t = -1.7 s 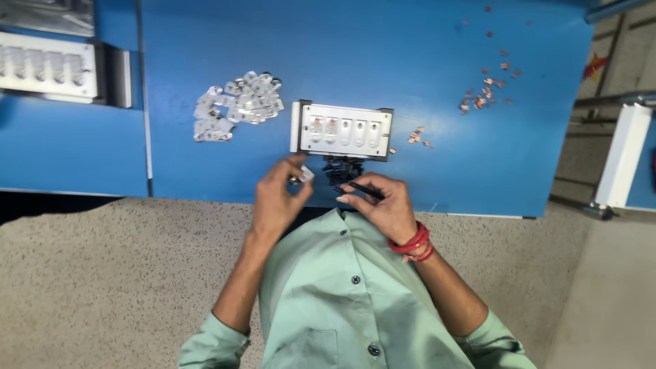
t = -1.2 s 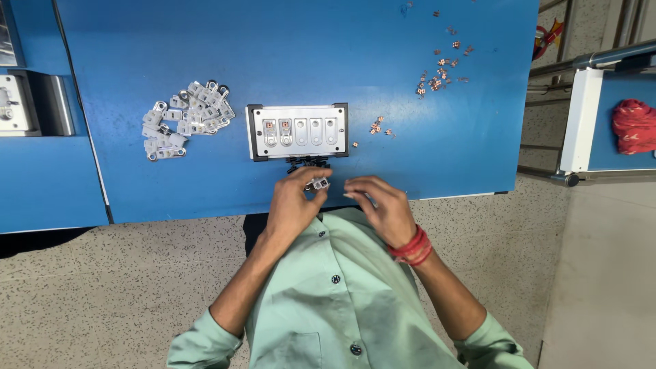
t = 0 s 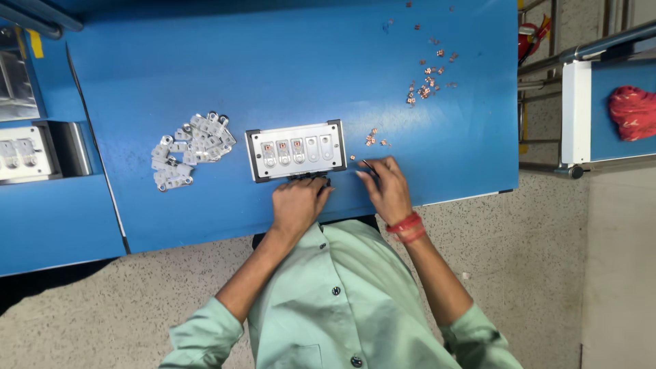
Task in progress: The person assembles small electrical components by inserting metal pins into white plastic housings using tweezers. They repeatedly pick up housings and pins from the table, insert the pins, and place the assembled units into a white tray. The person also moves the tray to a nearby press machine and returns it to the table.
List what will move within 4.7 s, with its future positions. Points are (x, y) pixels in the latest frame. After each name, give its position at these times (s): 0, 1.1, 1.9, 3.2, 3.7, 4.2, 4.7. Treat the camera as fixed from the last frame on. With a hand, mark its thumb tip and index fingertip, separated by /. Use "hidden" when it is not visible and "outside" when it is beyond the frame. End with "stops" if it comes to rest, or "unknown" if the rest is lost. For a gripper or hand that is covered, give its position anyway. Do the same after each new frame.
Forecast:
black tweezers: (371, 169) (334, 193) (305, 199) (333, 198) (335, 197) (342, 223) (342, 211)
white plastic housing: hidden hidden hidden (235, 198) (303, 206) (302, 198) (301, 195)
left hand: (331, 189)/(322, 183) (305, 191)/(310, 183) (193, 162)/(167, 147) (259, 188)/(252, 183) (311, 214)/(312, 193) (310, 204)/(313, 185) (308, 200)/(312, 180)
right hand: (360, 170)/(360, 158) (319, 192)/(309, 185) (290, 203)/(284, 191) (315, 211)/(316, 202) (310, 206)/(318, 200) (331, 225)/(330, 217) (333, 216)/(329, 205)

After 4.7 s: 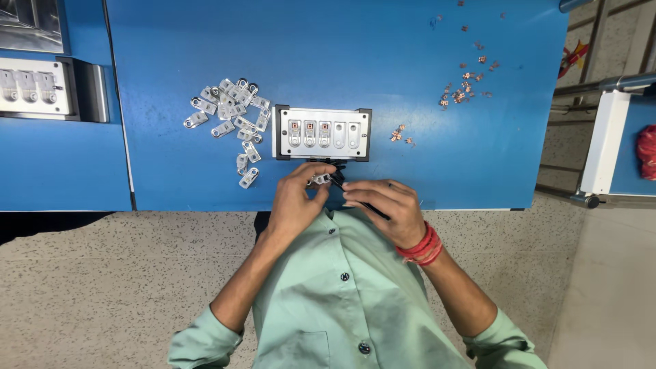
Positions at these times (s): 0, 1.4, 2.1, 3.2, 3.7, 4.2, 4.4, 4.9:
black tweezers: (361, 202) (423, 197) (427, 150) (322, 196) (332, 192) (354, 188) (359, 190) (352, 195)
white plastic housing: (320, 179) (339, 135) stops
white plastic housing: (248, 178) (248, 178) (248, 178) (249, 174) (264, 188) (325, 188) (325, 185) (328, 190)
left hand: (325, 186)/(333, 167) (303, 166)/(301, 160) (308, 188)/(303, 181) (262, 196)/(263, 176) (281, 181)/(263, 180) (335, 194)/(335, 177) (339, 193)/(341, 174) (326, 201)/(337, 176)
right hand: (351, 206)/(349, 194) (412, 189)/(410, 182) (406, 151)/(420, 141) (307, 204)/(307, 192) (315, 204)/(319, 189) (338, 196)/(342, 184) (344, 198)/(347, 186) (335, 201)/(341, 190)

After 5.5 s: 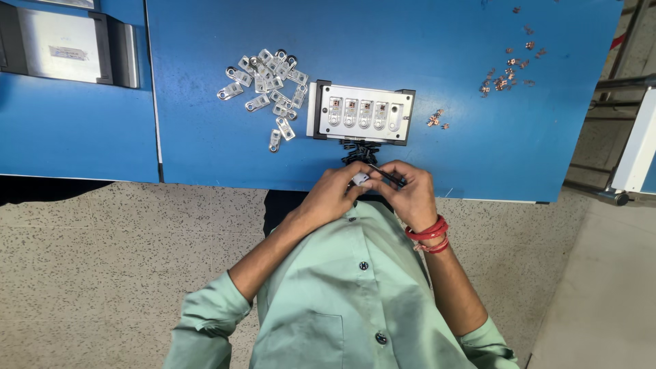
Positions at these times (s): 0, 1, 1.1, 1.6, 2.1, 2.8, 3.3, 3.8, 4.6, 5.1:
black tweezers: (387, 175) (395, 189) (392, 189) (391, 176) (418, 120) (439, 129) (385, 147) (368, 147) (334, 150) (322, 139)
white five-slot tray: (365, 114) (365, 114) (365, 114) (365, 114) (365, 114) (105, 84) (38, 36) stops
white five-slot tray: hidden hidden hidden hidden hidden outside outside outside outside (57, 134)
white plastic housing: (365, 114) (365, 114) (365, 114) (365, 114) (365, 114) (106, 84) (37, 36) stops
white plastic housing: (380, 115) (380, 115) (380, 115) (380, 115) (380, 115) (127, 90) (58, 38) stops
white plastic housing: (360, 178) (355, 171) (353, 172) (366, 168) (394, 114) (153, 95) (78, 41) stops
left hand: (364, 189)/(369, 174) (366, 177)/(370, 162) (364, 178)/(370, 162) (371, 198)/(377, 147) (350, 140)/(352, 133) (43, 76)/(69, 53) (5, 60)/(42, 49) outside (31, 136)/(14, 127) (83, 152)/(74, 103)
right hand: (369, 182)/(375, 175) (390, 192)/(392, 186) (383, 192)/(386, 185) (369, 175)/(378, 156) (391, 126)/(408, 105) (419, 124)/(428, 110) (367, 140)/(375, 129) (350, 143)/(359, 129) (317, 147)/(323, 132) (300, 138)/(306, 123)

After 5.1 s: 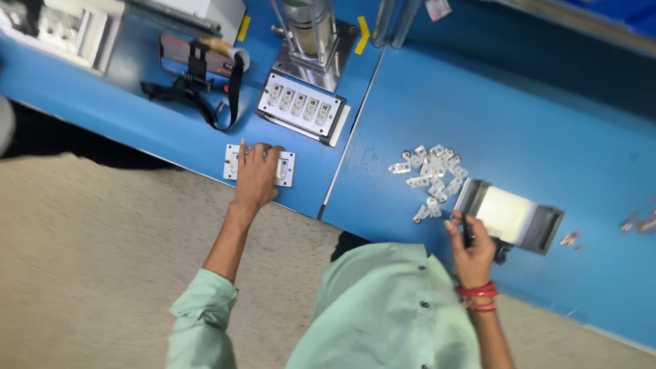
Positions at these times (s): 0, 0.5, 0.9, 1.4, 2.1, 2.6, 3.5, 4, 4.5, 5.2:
black tweezers: (466, 231) (502, 269) (552, 309) (571, 248) (557, 274) (501, 284) (521, 280) (537, 293) (537, 313) (537, 301)
white five-slot tray: (259, 165) (497, 222) (507, 216) (515, 221) stops
white plastic housing: hidden hidden hidden hidden (430, 211) (430, 211) (468, 244) (501, 277) (485, 269) (488, 212)
left hand: (264, 181)/(276, 146) (477, 250)/(513, 206) (490, 240)/(530, 200) (469, 262)/(464, 247) (463, 261)/(467, 247) (445, 255)/(451, 253) (470, 249)/(467, 240) (507, 283)/(512, 267) (484, 276)/(499, 264) (489, 221)/(492, 193)
right hand: (446, 224)/(453, 213) (493, 262)/(499, 255) (545, 299)/(546, 294) (550, 250)/(561, 246) (532, 267)/(545, 263) (482, 275)/(490, 266) (484, 283)/(498, 272) (523, 293)/(528, 286) (520, 309)/(527, 299) (524, 296)/(534, 290)

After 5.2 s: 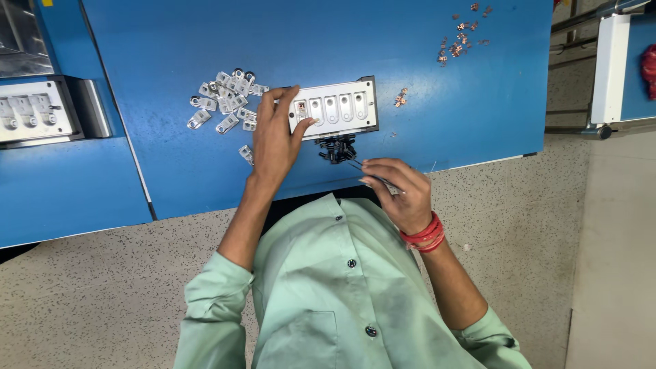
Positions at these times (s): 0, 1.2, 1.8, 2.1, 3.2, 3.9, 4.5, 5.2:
black tweezers: (375, 176) (365, 151) (333, 159) (332, 158) (382, 171) (423, 165) (415, 107) (433, 116)
white plastic housing: (246, 154) (246, 154) (250, 149) (244, 148) (345, 160) (317, 112) stops
left hand: (313, 121)/(296, 90) (334, 160)/(346, 158) (267, 146)/(249, 131) (258, 145)/(241, 134) (352, 167)/(358, 147) (324, 130)/(318, 113) (316, 165)/(323, 147) (307, 163)/(302, 154)
right hand: (364, 178)/(367, 168) (345, 163)/(345, 151) (320, 176)/(325, 161) (313, 176)/(319, 161) (377, 175)/(375, 168) (415, 163)/(417, 155) (392, 108)/(412, 96) (415, 110)/(417, 100)

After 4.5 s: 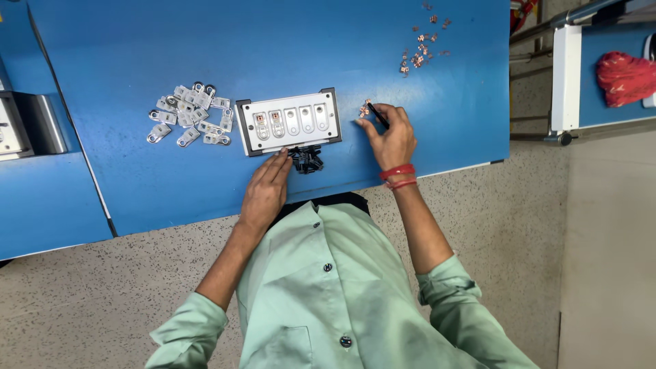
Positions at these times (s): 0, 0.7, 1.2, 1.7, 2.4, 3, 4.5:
black tweezers: (378, 116) (397, 125) (383, 138) (320, 170) (336, 182) (316, 181) (347, 174)
white plastic housing: (216, 139) (216, 139) (216, 139) (216, 139) (216, 139) (269, 172) (293, 123)
left hand: (283, 176)/(289, 157) (273, 174)/(268, 164) (285, 174)/(286, 170) (296, 178)/(299, 174) (311, 189)/(310, 178) (275, 178)/(271, 160) (300, 137)/(292, 115)
right hand: (355, 118)/(375, 105) (379, 119)/(380, 110) (366, 133)/(373, 132) (302, 181)/(306, 176) (323, 200)/(323, 189) (299, 193)/(302, 180) (344, 179)/(347, 175)

